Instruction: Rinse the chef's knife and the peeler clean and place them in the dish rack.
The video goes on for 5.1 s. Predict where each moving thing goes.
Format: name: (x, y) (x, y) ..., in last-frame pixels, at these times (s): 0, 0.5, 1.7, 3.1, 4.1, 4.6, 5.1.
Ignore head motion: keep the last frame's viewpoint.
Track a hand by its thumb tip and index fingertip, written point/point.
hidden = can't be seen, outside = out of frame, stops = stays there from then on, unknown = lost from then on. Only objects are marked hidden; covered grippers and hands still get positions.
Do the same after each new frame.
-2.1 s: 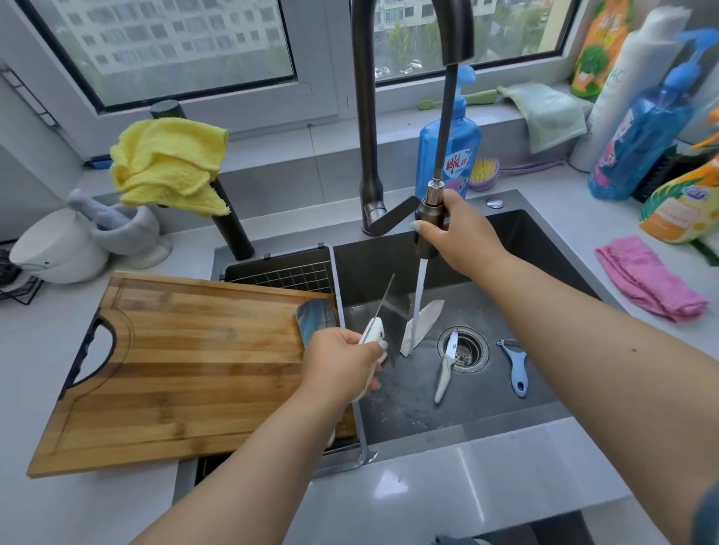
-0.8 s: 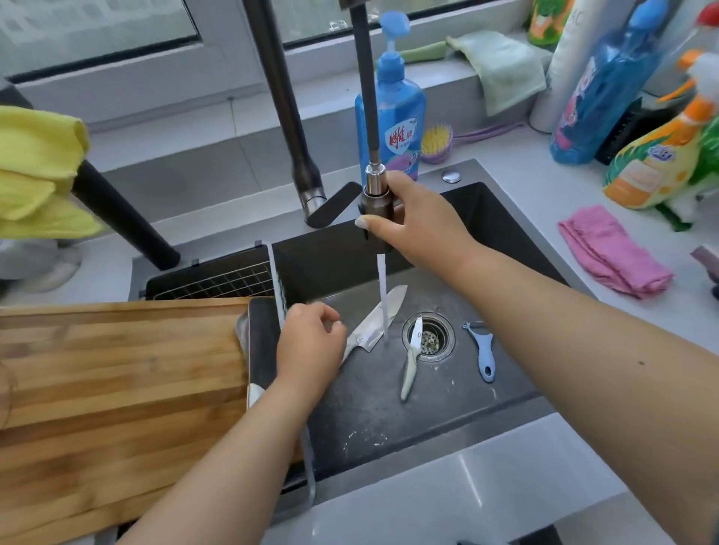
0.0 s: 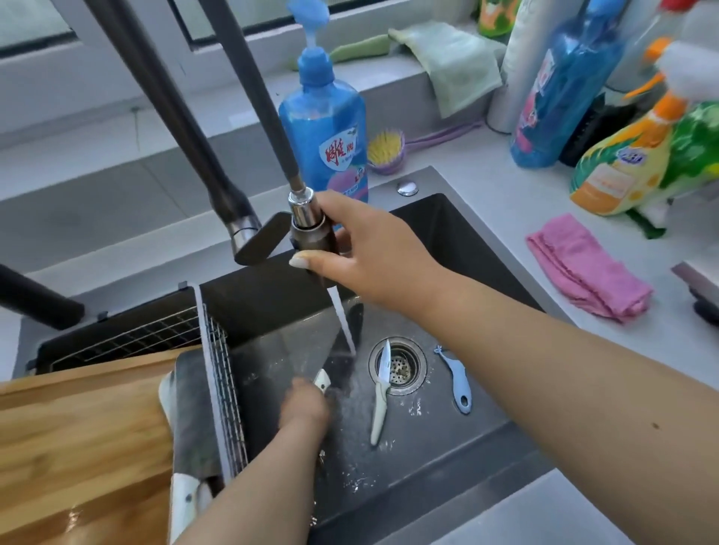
pull-out faucet spray head: (313, 238) (293, 276) (302, 265) (295, 258) (293, 267) (284, 277) (309, 262)
white-handled chef's knife: (331, 365) (312, 388) (320, 413) (311, 409) (315, 413) (318, 409) (311, 406)
left hand: (325, 394)/(304, 392) (311, 412)/(284, 409) (317, 431)/(331, 442) (298, 429)/(319, 434) (301, 432)/(321, 440) (305, 425)/(322, 433) (320, 449)/(323, 446)
right hand: (292, 255)/(298, 220) (262, 287)/(273, 246) (275, 276)/(293, 235) (269, 269)/(284, 228) (265, 278)/(283, 233) (255, 284)/(272, 239) (281, 272)/(298, 234)

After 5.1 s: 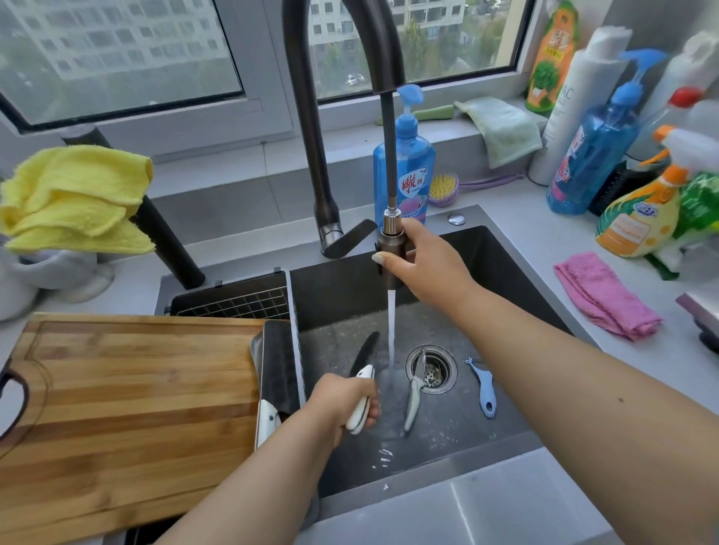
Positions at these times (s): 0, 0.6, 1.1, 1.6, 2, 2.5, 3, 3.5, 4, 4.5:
pull-out faucet spray head: (391, 249) (387, 245) (380, 252) (369, 259) (372, 265) (381, 253) (405, 252) (412, 241) (400, 253) (386, 262)
white-handled chef's knife: (364, 373) (360, 372) (342, 361) (266, 368) (256, 395) (285, 396) (293, 396) stops
small pale-handled paring knife: (416, 389) (416, 389) (416, 389) (416, 389) (416, 389) (416, 389) (416, 389) (421, 382) (389, 385) (369, 388)
left hand: (373, 398)/(373, 401) (347, 379)/(362, 388) (331, 396)/(338, 400) (249, 395)/(260, 404) (249, 410)/(243, 432) (284, 390)/(272, 402) (408, 360)/(413, 367) (421, 399)/(420, 406) (382, 405)/(384, 409) (360, 399)/(364, 408)
right hand: (373, 252)/(385, 231) (369, 250)/(381, 228) (363, 254)/(377, 232) (352, 257)/(369, 239) (351, 262)/(372, 239) (362, 255)/(376, 233) (388, 257)/(395, 233) (402, 250)/(405, 225) (384, 258)/(389, 235) (369, 263)/(380, 244)

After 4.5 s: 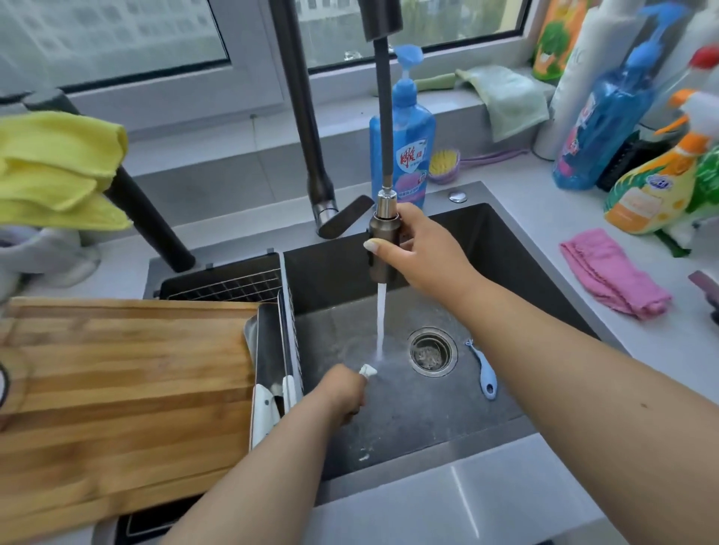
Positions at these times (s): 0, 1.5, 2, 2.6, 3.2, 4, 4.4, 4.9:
pull-out faucet spray head: (383, 238) (378, 239) (377, 238) (377, 237) (380, 235) (378, 234) (388, 234) (438, 219)
small pale-handled paring knife: (367, 371) (361, 360) (356, 363) (359, 363) (352, 337) (228, 370) (251, 344) (246, 385)
left hand: (358, 383)/(362, 391) (335, 378)/(346, 356) (333, 380)/(342, 355) (346, 366)/(338, 361) (333, 364)/(328, 345) (215, 393)/(210, 403) (248, 342)/(251, 348) (452, 360)/(455, 360)
right hand: (365, 240)/(377, 219) (361, 241)/(372, 214) (360, 241)/(371, 215) (359, 239)/(372, 212) (363, 237)/(374, 210) (360, 237)/(372, 212) (370, 238)/(382, 214) (425, 230)/(425, 196)

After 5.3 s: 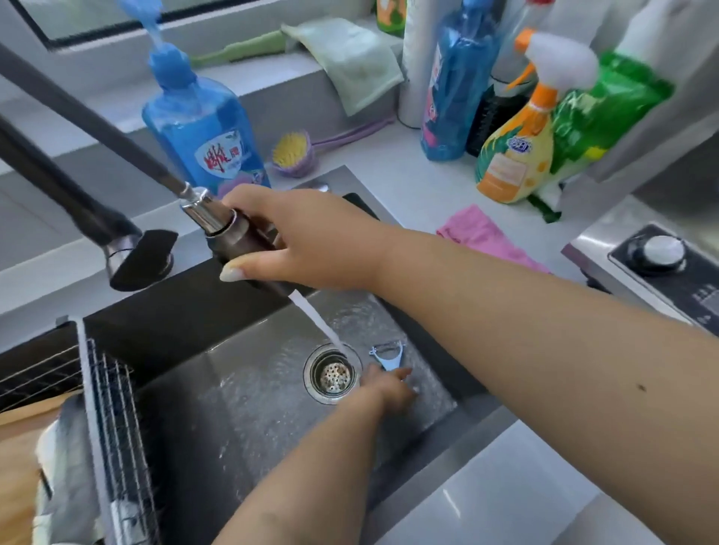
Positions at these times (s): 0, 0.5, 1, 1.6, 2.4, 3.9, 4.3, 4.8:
pull-out faucet spray head: (239, 240) (209, 270) (157, 303) (136, 310) (138, 311) (2, 227) outside outside
light blue peeler: (389, 363) (334, 399) (241, 417) (234, 420) (238, 415) (177, 448) (159, 448) (170, 444)
left hand: (411, 392)/(407, 371) (339, 405)/(346, 401) (245, 455)/(250, 436) (233, 456)/(243, 433) (232, 419)/(260, 407) (160, 442)/(189, 461) (142, 447)/(166, 466) (156, 442)/(182, 462)
right hand: (224, 267)/(221, 209) (191, 290)/(195, 237) (143, 314)/(158, 265) (126, 318)/(143, 269) (121, 320)/(141, 270) outside/(49, 158) outside outside/(61, 142)

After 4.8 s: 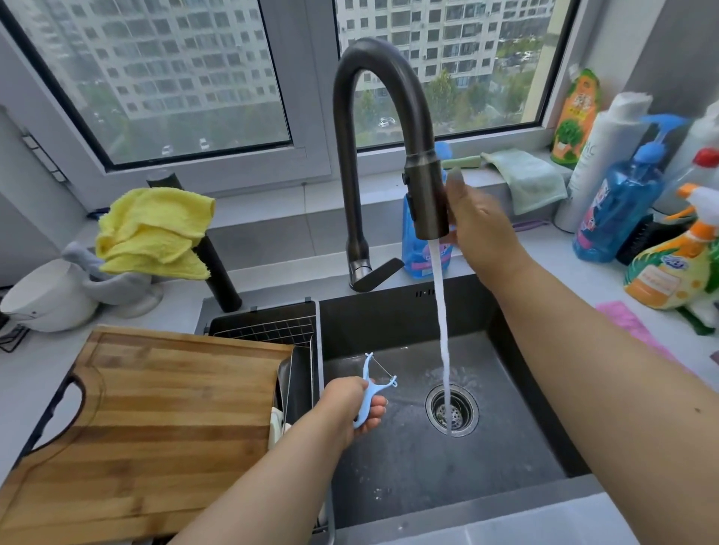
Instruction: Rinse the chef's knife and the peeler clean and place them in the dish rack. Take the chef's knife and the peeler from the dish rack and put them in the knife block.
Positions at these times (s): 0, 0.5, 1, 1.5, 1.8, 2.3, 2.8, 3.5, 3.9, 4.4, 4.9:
white-handled chef's knife: (312, 382) (312, 382) (312, 382) (312, 382) (312, 382) (213, 441) (171, 385) outside outside outside outside
light blue peeler: (371, 389) (374, 382) (359, 368) (263, 390) (241, 396) (252, 418) stops
left hand: (364, 383)/(383, 399) (364, 375)/(384, 382) (367, 377)/(355, 356) (256, 396)/(249, 371) (232, 413)/(235, 394) (212, 421)/(222, 410) (154, 425)/(161, 398) (138, 441)/(154, 416) (86, 458)/(126, 423) (29, 485)/(66, 437) outside
right hand: (445, 172)/(422, 212) (411, 269)/(394, 270) (422, 317)/(416, 324) (304, 382)/(309, 396) (277, 432)/(289, 439) (258, 412)/(271, 395) (220, 342)/(239, 336) (134, 332)/(143, 334) (106, 333)/(128, 336) (30, 366)/(69, 367) outside

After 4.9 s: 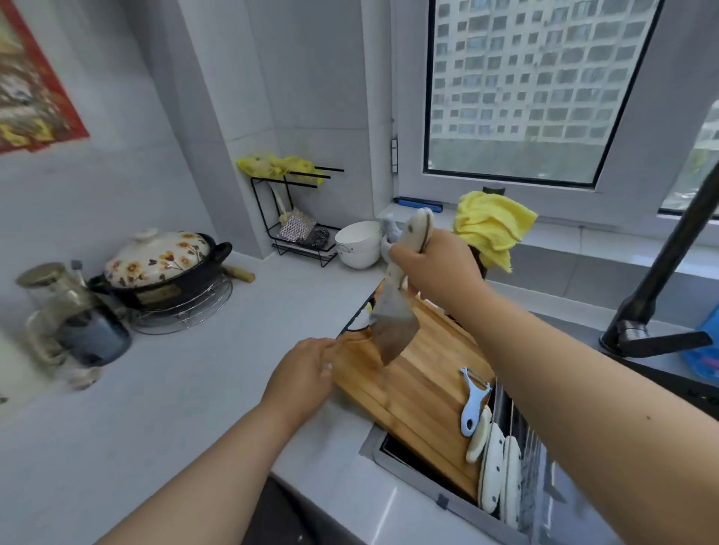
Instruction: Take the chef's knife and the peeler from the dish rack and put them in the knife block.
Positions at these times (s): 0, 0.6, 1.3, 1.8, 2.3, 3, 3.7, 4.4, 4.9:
white-handled chef's knife: (399, 292) (203, 261) outside outside outside outside outside outside hidden
left hand: (327, 358)/(334, 334) (139, 421)/(150, 393) outside outside outside outside outside outside (216, 315)/(224, 304)
right hand: (394, 245)/(402, 263) (218, 202)/(225, 229) outside outside outside outside outside outside (221, 273)/(229, 283)

